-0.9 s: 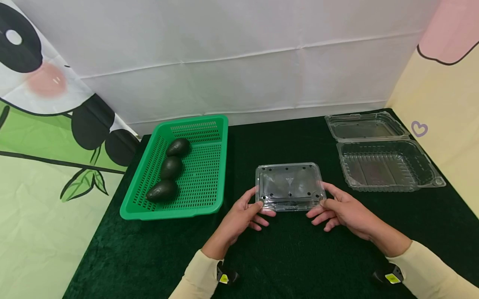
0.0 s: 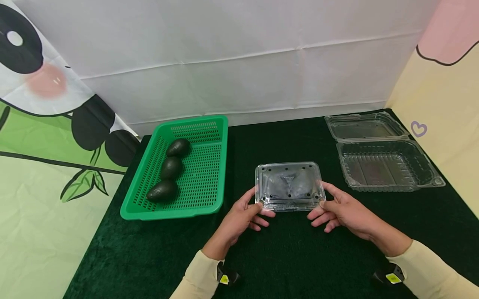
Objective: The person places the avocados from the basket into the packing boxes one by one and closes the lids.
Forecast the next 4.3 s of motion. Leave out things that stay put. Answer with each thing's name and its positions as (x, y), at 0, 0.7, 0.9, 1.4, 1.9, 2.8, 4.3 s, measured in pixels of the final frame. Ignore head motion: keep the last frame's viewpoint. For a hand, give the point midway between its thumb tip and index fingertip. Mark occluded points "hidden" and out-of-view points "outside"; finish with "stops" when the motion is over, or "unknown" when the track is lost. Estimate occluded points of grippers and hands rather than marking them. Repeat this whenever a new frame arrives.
closed clear plastic box of avocados: (289, 186) (289, 186) (289, 186) (289, 186) (288, 186) (288, 181) (282, 147)
right hand: (312, 190) (311, 190) (313, 187) (312, 187) (296, 193) (288, 190) (282, 150)

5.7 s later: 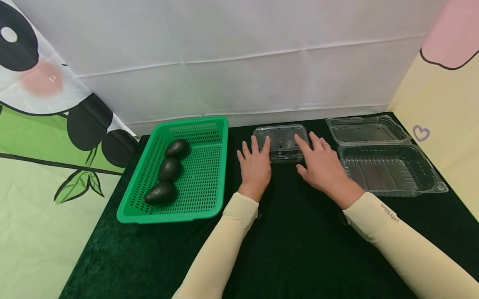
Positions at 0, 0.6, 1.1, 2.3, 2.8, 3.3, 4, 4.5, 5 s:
open clear plastic clamshell box: (382, 158) (382, 158) (382, 158) hidden hidden hidden (370, 190) (367, 203) (359, 220)
left hand: (262, 148) (268, 154) (270, 165) (181, 156) (170, 159) (169, 169) (164, 182) (166, 188) (168, 188)
right hand: (290, 151) (353, 141) (406, 147) unknown

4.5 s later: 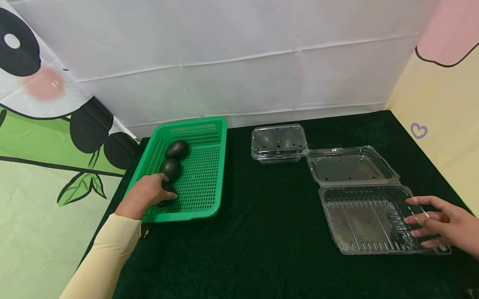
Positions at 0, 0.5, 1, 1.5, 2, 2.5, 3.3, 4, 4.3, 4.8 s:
open clear plastic clamshell box: (364, 202) (357, 218) (318, 217) (294, 217) (294, 221) stops
dark green avocado: (165, 195) (166, 196) (166, 196) (166, 196) (166, 196) (165, 188) (187, 167) (247, 186) (269, 199) (274, 222)
left hand: (166, 189) (168, 188) (169, 189) (169, 189) (169, 189) (166, 182) (189, 165) (248, 186) (269, 203) (280, 224)
right hand: (407, 206) (396, 217) (355, 217) (328, 222) (324, 211) (322, 211) stops

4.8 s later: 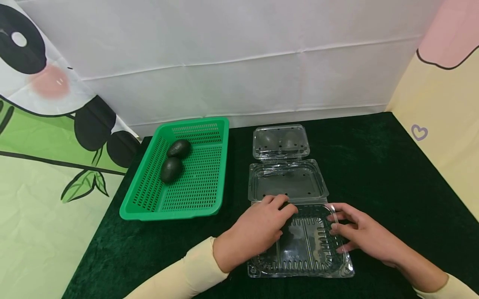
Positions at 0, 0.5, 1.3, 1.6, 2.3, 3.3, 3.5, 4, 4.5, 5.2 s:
left hand: (283, 223) (283, 228) (280, 233) (281, 235) (266, 213) (185, 151) (177, 147) (174, 147) (173, 158) (176, 164)

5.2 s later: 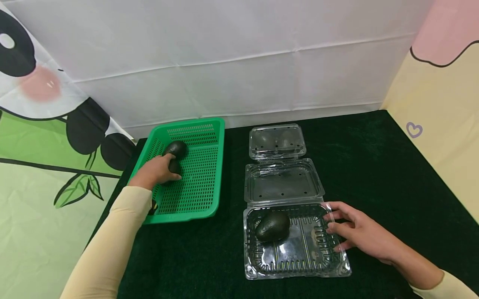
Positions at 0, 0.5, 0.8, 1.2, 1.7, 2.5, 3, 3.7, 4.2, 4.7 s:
dark green avocado: (171, 170) (176, 171) (176, 171) (176, 162) (187, 152) (251, 163) (288, 185) (313, 220) (313, 234) (311, 241)
left hand: (171, 166) (175, 169) (175, 169) (175, 161) (187, 153) (249, 164) (285, 186) (312, 218) (313, 233) (312, 245)

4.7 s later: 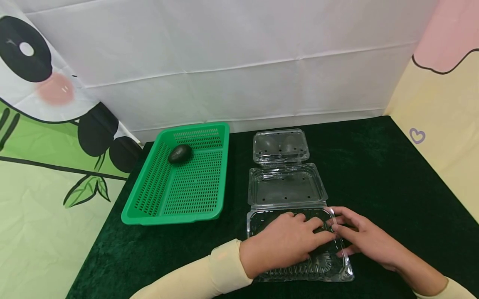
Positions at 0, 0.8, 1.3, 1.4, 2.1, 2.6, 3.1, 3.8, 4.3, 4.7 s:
left hand: (315, 248) (312, 248) (295, 222) (290, 216) (240, 179) (214, 162) (193, 148) (183, 147) (182, 149) (183, 152)

